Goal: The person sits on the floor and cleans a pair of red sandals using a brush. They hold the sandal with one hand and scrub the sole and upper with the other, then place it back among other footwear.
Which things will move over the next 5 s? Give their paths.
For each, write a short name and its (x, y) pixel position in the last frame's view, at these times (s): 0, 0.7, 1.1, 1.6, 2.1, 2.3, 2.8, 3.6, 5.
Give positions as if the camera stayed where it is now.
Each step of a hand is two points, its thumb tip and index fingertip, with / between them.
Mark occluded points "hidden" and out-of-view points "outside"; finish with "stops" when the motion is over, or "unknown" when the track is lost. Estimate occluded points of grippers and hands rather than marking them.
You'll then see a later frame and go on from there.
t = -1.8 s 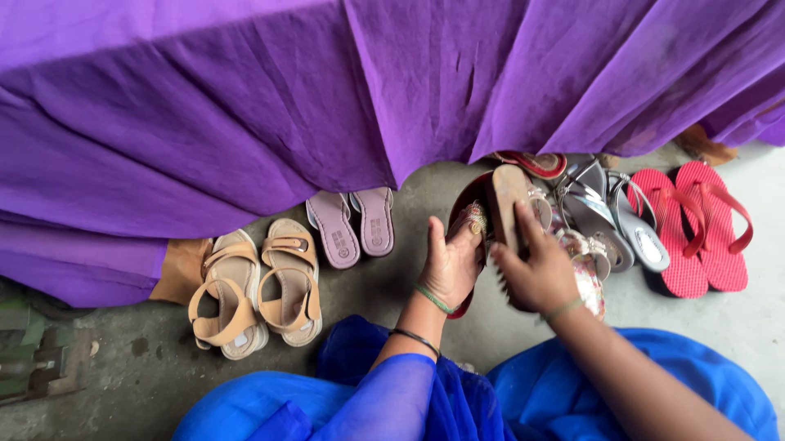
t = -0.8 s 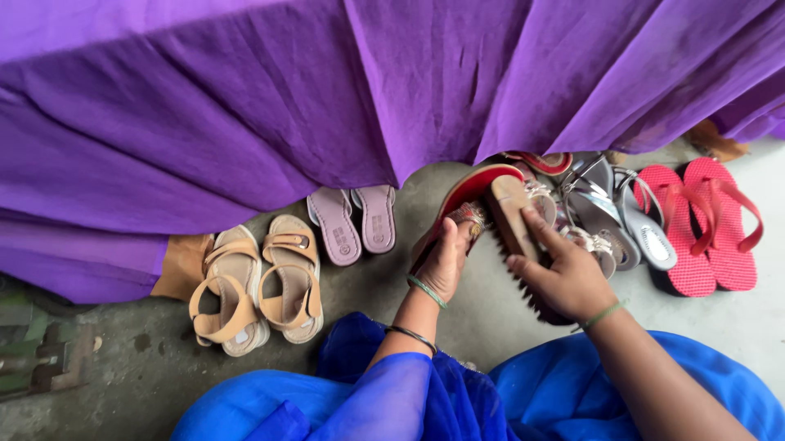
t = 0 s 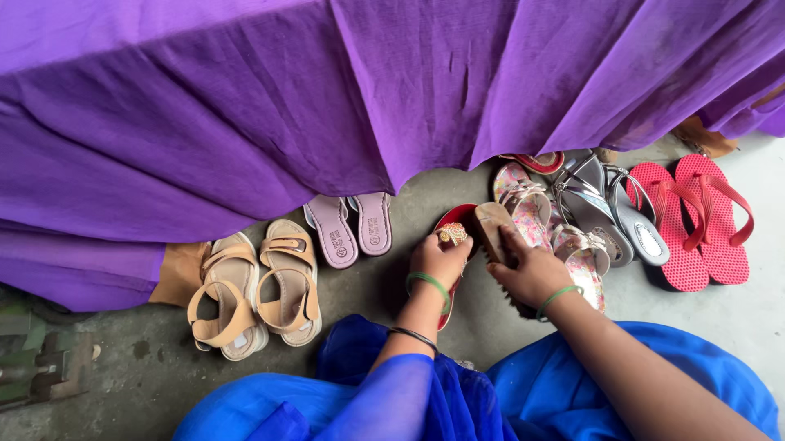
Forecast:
wooden shoe brush: (505, 255) (500, 250) (482, 277) (502, 254) (479, 270) (497, 248) (480, 270) (498, 244) (487, 250)
left hand: (472, 237)/(453, 236) (435, 249)/(425, 242) stops
right hand: (488, 275)/(504, 230) (480, 280)/(496, 234) (475, 292)/(485, 244) (483, 284)/(494, 237) (480, 286)/(485, 237) (482, 280)/(490, 231) (483, 283)/(482, 238) (479, 269)/(493, 225) (469, 268)/(483, 221)

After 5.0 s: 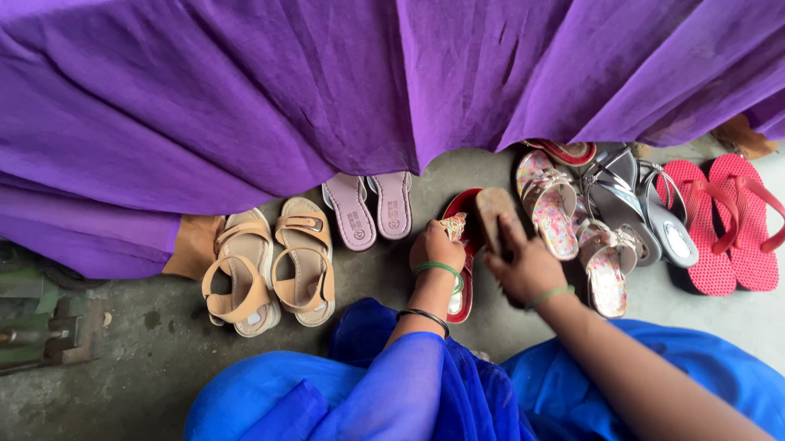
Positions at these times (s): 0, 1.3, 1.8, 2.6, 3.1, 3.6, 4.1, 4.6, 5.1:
red sandal with gold strap: (464, 249) (464, 246) (463, 245) (466, 244) (466, 227) (460, 235) stops
wooden shoe brush: (505, 243) (519, 223) (507, 263) (509, 226) (538, 224) (514, 247) (522, 229) (499, 250) (510, 229)
left hand: (455, 238)/(441, 230) (455, 237)/(441, 228) (455, 235)/(440, 227) (459, 235)/(442, 228) (483, 238)/(453, 197) (457, 255)/(459, 235) (451, 264)/(460, 238) stops
right hand: (486, 260)/(503, 212) (496, 252)/(515, 203) (492, 282)/(508, 233) (492, 251)/(505, 202) (524, 231)/(549, 189) (519, 268)/(518, 217) (516, 267)/(520, 224) (504, 272)/(498, 226) (511, 269)/(507, 221)

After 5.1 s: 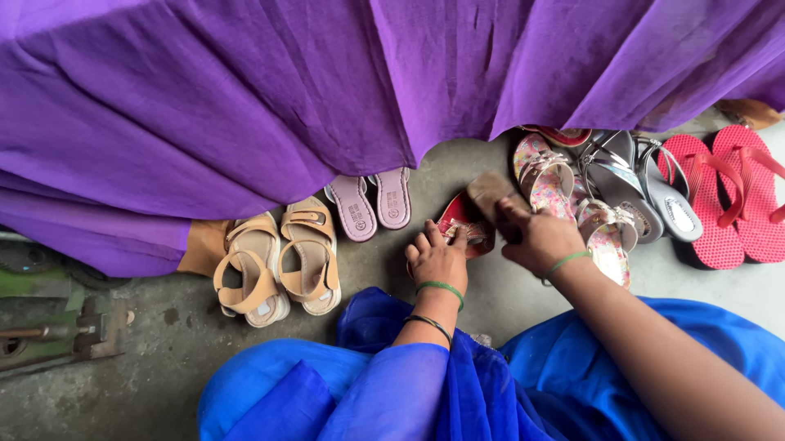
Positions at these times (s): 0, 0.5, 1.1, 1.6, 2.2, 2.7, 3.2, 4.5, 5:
red sandal with gold strap: (462, 229) (462, 226) (462, 224) (464, 226) (467, 225) (462, 226) (461, 225) (467, 210) (474, 205)
wooden shoe brush: (509, 217) (507, 218) (505, 222) (485, 233) (487, 234) (515, 202) (511, 221) (530, 203) (522, 235)
left hand: (450, 252)/(459, 230) (450, 249)/(459, 225) (452, 249)/(461, 228) (451, 248)/(460, 227) (455, 249)/(462, 232) (451, 244)/(460, 221) (452, 245)/(460, 224) (454, 239)/(449, 215) (469, 201)/(459, 204)
right hand: (510, 255)/(506, 209) (501, 253)/(497, 202) (497, 253)/(495, 204) (481, 254)/(478, 204) (485, 252)/(480, 205) (509, 241)/(525, 218) (505, 257)/(513, 228) (510, 233)/(520, 196) (503, 258)/(533, 208)

